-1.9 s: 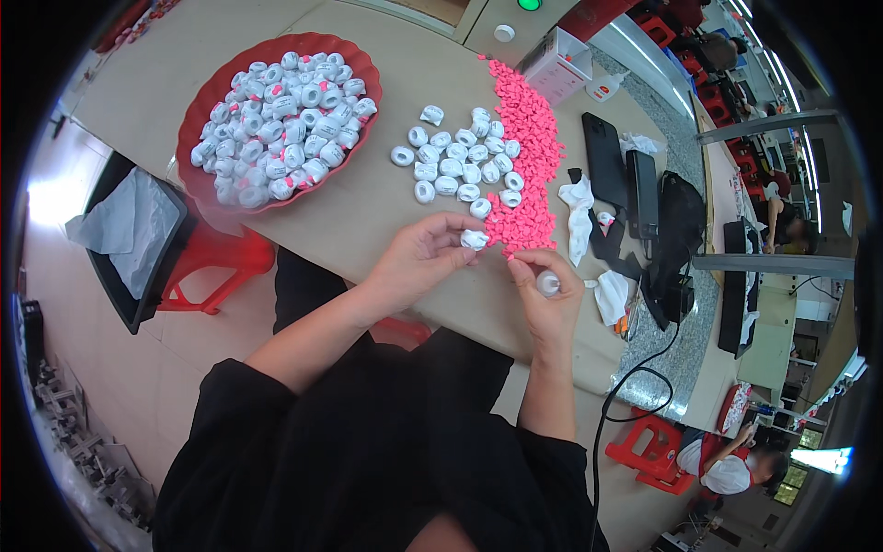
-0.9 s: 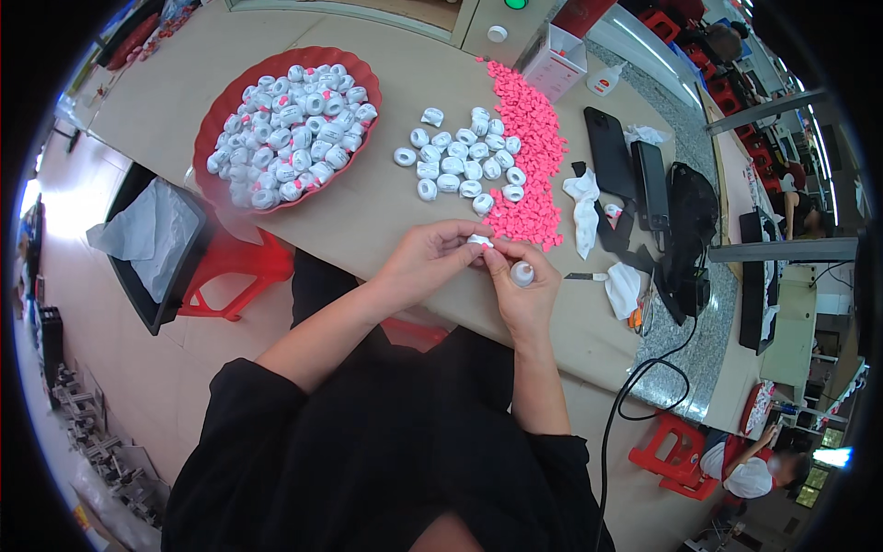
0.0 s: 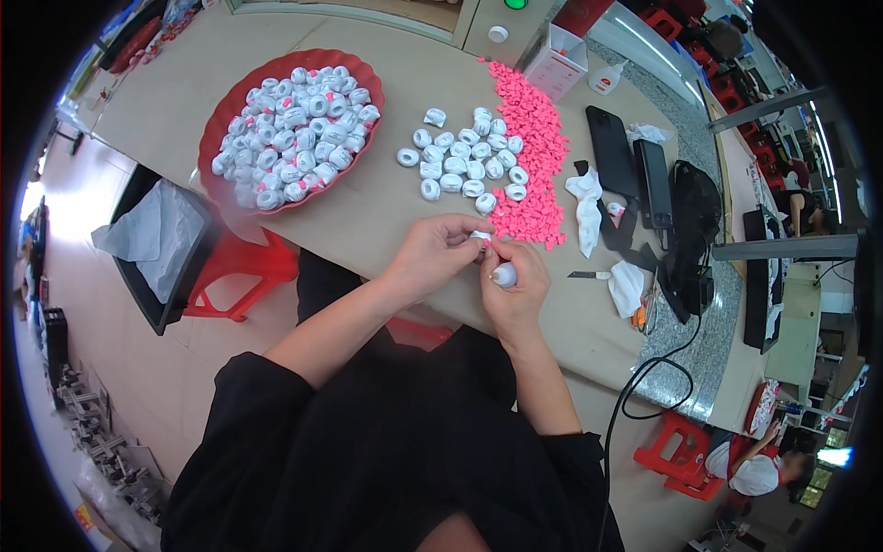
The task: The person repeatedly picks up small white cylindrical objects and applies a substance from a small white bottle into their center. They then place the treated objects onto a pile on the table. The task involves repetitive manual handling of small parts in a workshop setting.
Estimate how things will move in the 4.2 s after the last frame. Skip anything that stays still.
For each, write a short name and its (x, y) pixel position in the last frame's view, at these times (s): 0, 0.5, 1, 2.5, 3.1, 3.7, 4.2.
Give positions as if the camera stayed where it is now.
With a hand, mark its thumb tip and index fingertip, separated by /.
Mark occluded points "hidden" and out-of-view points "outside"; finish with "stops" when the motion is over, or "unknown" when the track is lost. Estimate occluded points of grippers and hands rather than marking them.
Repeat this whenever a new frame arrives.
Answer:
small white glue bottle: (505, 275) (516, 269) (512, 265) (544, 267) stops
white cylindrical plastic part: (430, 189) (430, 189) (430, 189) (474, 231) stops
left hand: (479, 243)/(494, 231) (484, 238)/(494, 227) (485, 236)/(493, 227) (473, 242)/(477, 218) stops
right hand: (487, 255)/(497, 246) (491, 249)/(496, 240) (491, 246)/(497, 239) (532, 265)/(547, 255) (529, 265)/(545, 254) (526, 262)/(544, 252) (519, 262)/(544, 252)

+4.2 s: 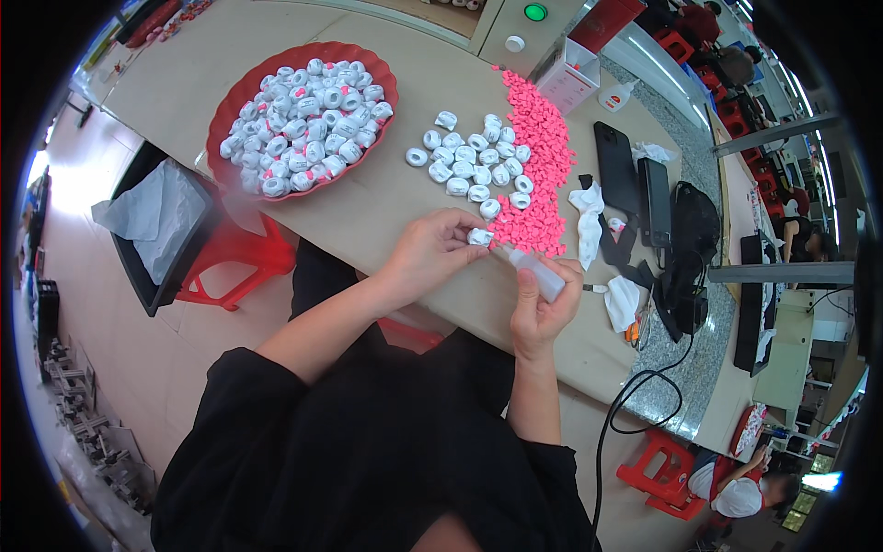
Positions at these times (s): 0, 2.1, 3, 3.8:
small white glue bottle: (539, 276) (514, 263) (540, 283) (526, 288)
white cylindrical plastic part: (479, 237) (462, 216) (494, 260) (490, 255)
tiny pink plastic piece: hidden (492, 246) (499, 266) (496, 261)
left hand: (483, 250)/(483, 229) (462, 229)/(463, 203) (490, 266)/(505, 251) (490, 258)/(502, 245)
right hand: (520, 269)/(545, 261) (500, 257)/(510, 252) (505, 269)/(514, 262) (500, 265)/(502, 258)

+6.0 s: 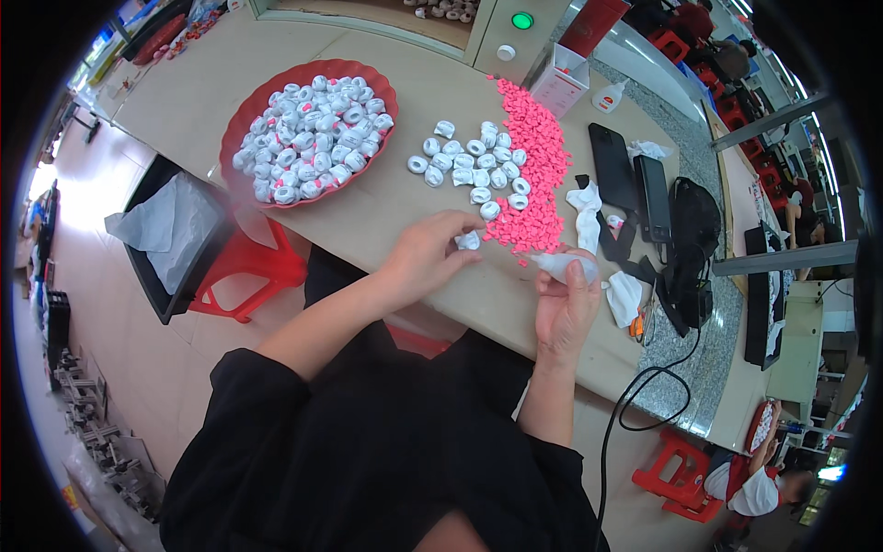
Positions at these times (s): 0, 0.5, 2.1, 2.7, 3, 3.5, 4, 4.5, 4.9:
small white glue bottle: (566, 268) (552, 283) (539, 280) (542, 281) (543, 281) (542, 283) (542, 283) (570, 274) (573, 269)
white cylindrical plastic part: (468, 240) (482, 244) (483, 246) (483, 246) (482, 245) (482, 245) (482, 246) (481, 243) (456, 217)
left hand: (473, 254)/(478, 232) (478, 257)/(490, 230) (484, 259)/(488, 238) (484, 259)/(487, 238) (482, 258)/(486, 237) (483, 257)/(486, 236) (482, 258)/(486, 237) (483, 256)/(486, 235) (464, 231)/(460, 210)
right hand: (574, 263)/(571, 250) (545, 281)/(558, 268) (527, 278)/(546, 270) (528, 276)/(547, 269) (530, 276)/(549, 268) (529, 278)/(548, 270) (528, 279)/(547, 270) (565, 272)/(574, 263) (558, 268)/(580, 253)

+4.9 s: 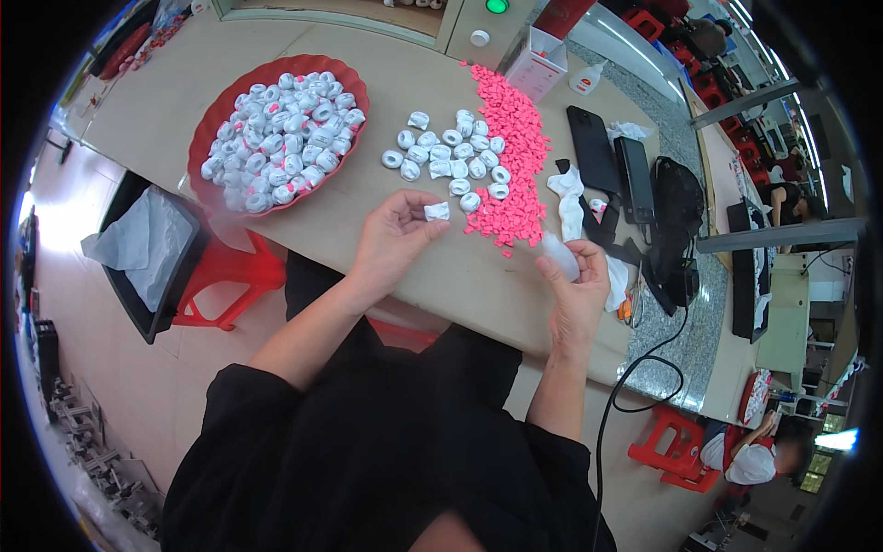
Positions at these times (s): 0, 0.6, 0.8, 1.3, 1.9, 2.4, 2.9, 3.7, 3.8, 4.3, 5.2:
small white glue bottle: (559, 257) (501, 250) (486, 238) (521, 255) (520, 266) (507, 271) (494, 274) (499, 276) (501, 276) (517, 254) (542, 257)
white cylindrical plastic part: (436, 211) (426, 205) (427, 207) (447, 218) (472, 255) (463, 242) (463, 242) (466, 244) (469, 240) hidden hidden
white cylindrical plastic part: (410, 170) (410, 170) (410, 170) (410, 170) (410, 170) (410, 170) (410, 170) (410, 170) (410, 170) (410, 170) (461, 231)
tiny pink plastic piece: hidden hidden (472, 227) (488, 234) (478, 259) (470, 246) (470, 248) (473, 248) (477, 246) hidden hidden
left hand: (444, 225)/(439, 203) (431, 218)/(426, 195) (433, 220)/(428, 197) (449, 232)/(452, 207) (467, 263)/(482, 246) (467, 246)/(476, 232) (466, 246)/(476, 235) (467, 249)/(478, 234) (470, 246)/(481, 232) (340, 143)/(344, 123) (463, 244)/(469, 222)
right hand: (543, 257)/(565, 241) (482, 238)/(493, 241) (477, 235)/(487, 235) (490, 239)/(495, 235) (482, 260)/(493, 252) (476, 252)/(479, 243) (473, 256)/(478, 247) (479, 257)/(483, 245) (479, 253)/(485, 241) (512, 247)/(524, 233) (541, 255)/(548, 240)

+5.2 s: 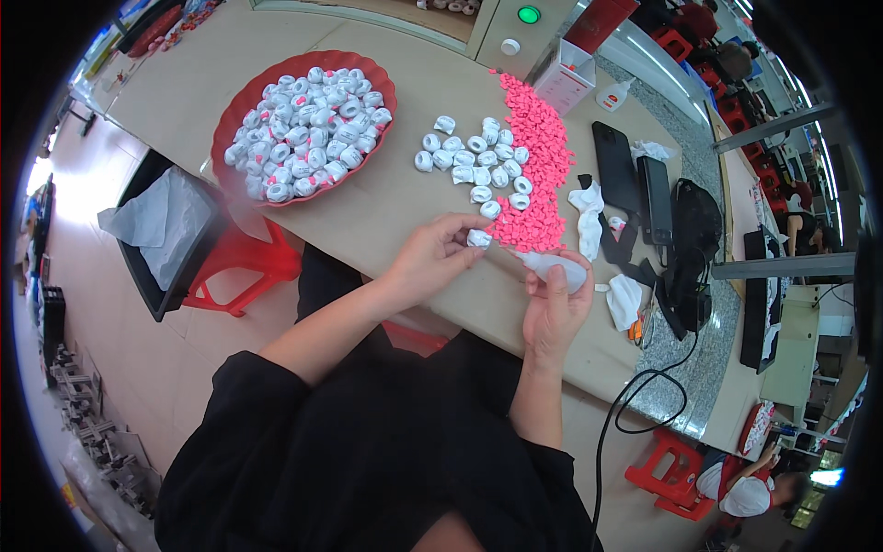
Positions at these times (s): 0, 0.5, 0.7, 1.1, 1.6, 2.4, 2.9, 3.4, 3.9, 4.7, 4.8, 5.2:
small white glue bottle: (557, 270) (543, 281) (543, 281) (542, 280) (538, 281) (542, 281) (542, 283) (580, 272) (572, 286) (569, 270) (564, 265) (554, 279)
tiny pink plastic piece: hidden hidden hidden hidden hidden hidden hidden hidden hidden hidden (541, 255) (513, 256)
right hand: (556, 269)/(565, 254) (533, 279)/(549, 266) (531, 279)/(548, 267) (531, 277)/(546, 267) (521, 277)/(546, 266) (527, 276)/(546, 267) (529, 277)/(548, 267) (575, 270)/(589, 260) (554, 282)/(568, 264) (553, 261)/(555, 253) (549, 260)/(551, 252) (518, 263)/(521, 259)

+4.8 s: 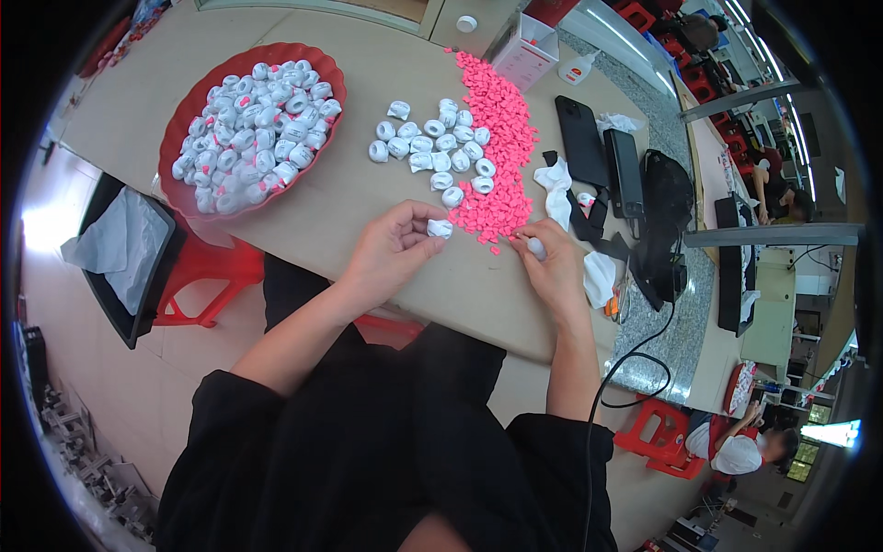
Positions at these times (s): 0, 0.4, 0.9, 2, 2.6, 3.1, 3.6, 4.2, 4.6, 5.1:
small white glue bottle: (534, 247) (526, 264) (499, 258) (476, 272) (509, 257) (497, 250) (527, 254) (509, 264) stops
white cylindrical plastic part: (439, 229) (444, 232) (450, 243) (443, 240) (369, 171) hidden hidden hidden hidden hidden
white cylindrical plastic part: (378, 150) (378, 150) (378, 150) (378, 150) (378, 150) (407, 188) (437, 228) stops
tiny pink plastic piece: (509, 237) (481, 243) (456, 249) (449, 245) (380, 172) hidden hidden hidden hidden hidden
left hand: (441, 244)/(445, 220) (443, 244)/(452, 220) (445, 251)/(461, 235) (444, 242)/(455, 231) (364, 179)/(362, 157) (379, 169)/(387, 140) (443, 239)/(452, 219) stops
right hand: (518, 243)/(520, 234) (487, 251)/(489, 246) (460, 251)/(469, 243) (456, 256)/(461, 245) (475, 248)/(493, 227) (495, 250)/(501, 227) (523, 253)/(531, 238) (498, 266)/(514, 252) stops

